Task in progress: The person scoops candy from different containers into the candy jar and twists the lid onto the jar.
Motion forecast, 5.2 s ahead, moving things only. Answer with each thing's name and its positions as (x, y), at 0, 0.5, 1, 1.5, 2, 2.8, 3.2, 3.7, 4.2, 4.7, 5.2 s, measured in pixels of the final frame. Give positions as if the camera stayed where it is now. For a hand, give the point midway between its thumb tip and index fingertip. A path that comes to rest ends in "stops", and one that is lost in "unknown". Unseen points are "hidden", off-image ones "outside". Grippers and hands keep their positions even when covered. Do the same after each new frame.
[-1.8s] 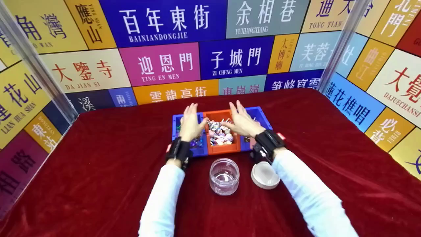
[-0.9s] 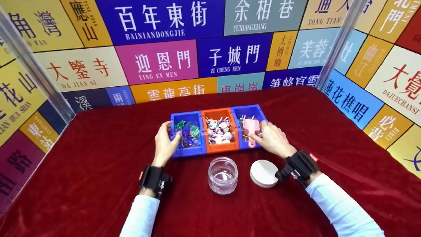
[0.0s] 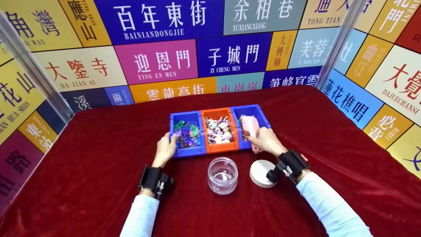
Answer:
pink plastic scoop: (251, 128) (252, 124) (259, 123) hidden hidden (252, 126) (252, 126) (252, 125) (256, 124) (256, 128) (247, 143)
scoopful of yellow and orange lollipops: hidden hidden hidden hidden hidden (247, 123) (246, 123) (247, 123) (249, 120) (247, 125) (235, 143)
right hand: (255, 137) (265, 128) (269, 120) (261, 122) (261, 123) (262, 128) (259, 128) (262, 128) (267, 127) (269, 131) (261, 144)

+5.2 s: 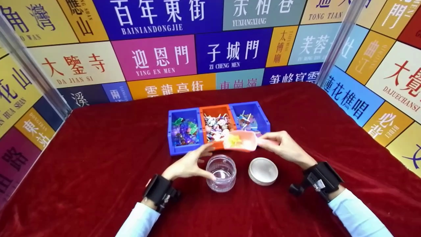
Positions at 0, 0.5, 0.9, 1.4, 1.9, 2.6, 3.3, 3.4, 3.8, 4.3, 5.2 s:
pink plastic scoop: (245, 141) (242, 154) (243, 155) (243, 155) (244, 154) (244, 150) (234, 130) (230, 130) (224, 125) (220, 123) (219, 126)
scoopful of yellow and orange lollipops: (234, 140) (232, 156) (232, 157) (222, 175) stops
left hand: (220, 156) (224, 168) (224, 168) (224, 168) (224, 167) (223, 166) (186, 130) (182, 129) (175, 129) stops
right hand: (260, 141) (258, 152) (259, 151) (258, 153) (259, 151) (260, 148) (244, 128) (242, 127) (233, 124) (227, 125) (231, 124)

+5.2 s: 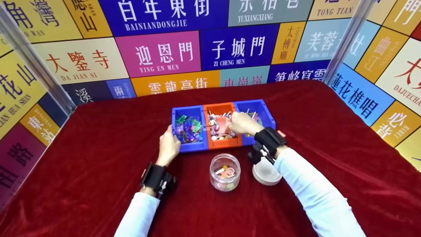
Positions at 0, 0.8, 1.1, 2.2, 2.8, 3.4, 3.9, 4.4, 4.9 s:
pink plastic scoop: (223, 124) (221, 122) (221, 122) (221, 123) (220, 122) (222, 120) (225, 118) (231, 116) (238, 128)
scoopful of striped white lollipops: hidden hidden hidden (214, 121) (214, 120) (216, 119) (217, 117) (223, 116) (236, 132)
left hand: (178, 128) (178, 128) (178, 127) (178, 128) (178, 128) (178, 128) (178, 127) (186, 119) (213, 133)
right hand: (236, 123) (226, 122) (230, 123) (230, 126) (229, 125) (230, 124) (233, 123) (243, 120) (253, 133)

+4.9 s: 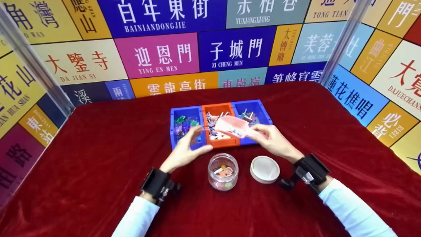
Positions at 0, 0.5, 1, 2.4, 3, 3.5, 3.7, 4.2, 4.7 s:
pink plastic scoop: (236, 128) (241, 150) (243, 154) (242, 156) (242, 156) (242, 153) (241, 151) (210, 130) (192, 130)
scoopful of striped white lollipops: (234, 132) (241, 154) (242, 158) (238, 158) (221, 170) stops
left hand: (211, 133) (224, 154) (226, 165) (226, 165) (226, 165) (222, 162) (212, 146) (177, 124) (177, 126)
right hand: (250, 133) (259, 150) (262, 153) (263, 156) (262, 155) (260, 152) (256, 148) (221, 127) (203, 125)

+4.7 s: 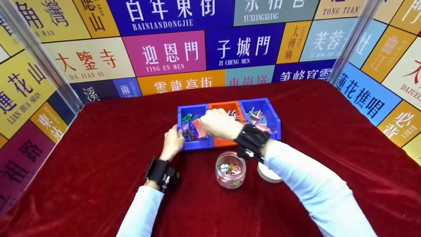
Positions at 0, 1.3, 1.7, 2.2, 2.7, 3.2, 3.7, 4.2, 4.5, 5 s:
pink plastic scoop: (199, 128) (201, 129) (198, 128) (197, 129) (196, 130) (197, 131) (200, 126) (205, 122) (209, 120) (218, 116)
scoopful of blue and purple wrapped candies: hidden hidden hidden (191, 129) (191, 131) (190, 131) (193, 126) (197, 122) (203, 118) (210, 114)
left hand: (184, 124) (185, 125) (185, 126) (186, 126) (185, 125) (185, 123) (186, 122) (184, 120) (183, 119) (184, 115)
right hand: (210, 123) (211, 127) (208, 129) (209, 129) (208, 129) (209, 131) (213, 126) (220, 124) (222, 121) (233, 119)

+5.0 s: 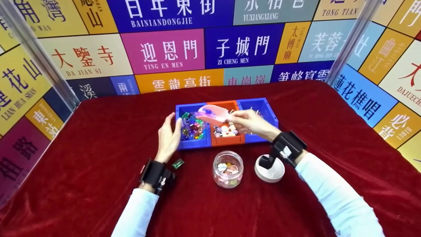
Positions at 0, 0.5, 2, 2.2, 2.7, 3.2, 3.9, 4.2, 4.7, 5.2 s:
pink plastic scoop: (216, 115) (236, 131) (251, 151) (250, 152) (250, 152) (251, 152) (247, 127) (236, 123) hidden hidden
scoopful of blue and purple wrapped candies: (208, 113) (228, 130) (244, 154) (243, 155) (226, 168) stops
left hand: (182, 113) (205, 122) (231, 162) (231, 162) (231, 163) (231, 163) (219, 140) (193, 126) (182, 123) (182, 123)
right hand: (231, 119) (257, 133) (267, 149) (267, 150) (267, 151) (268, 151) (261, 125) (248, 120) (236, 120) (229, 120)

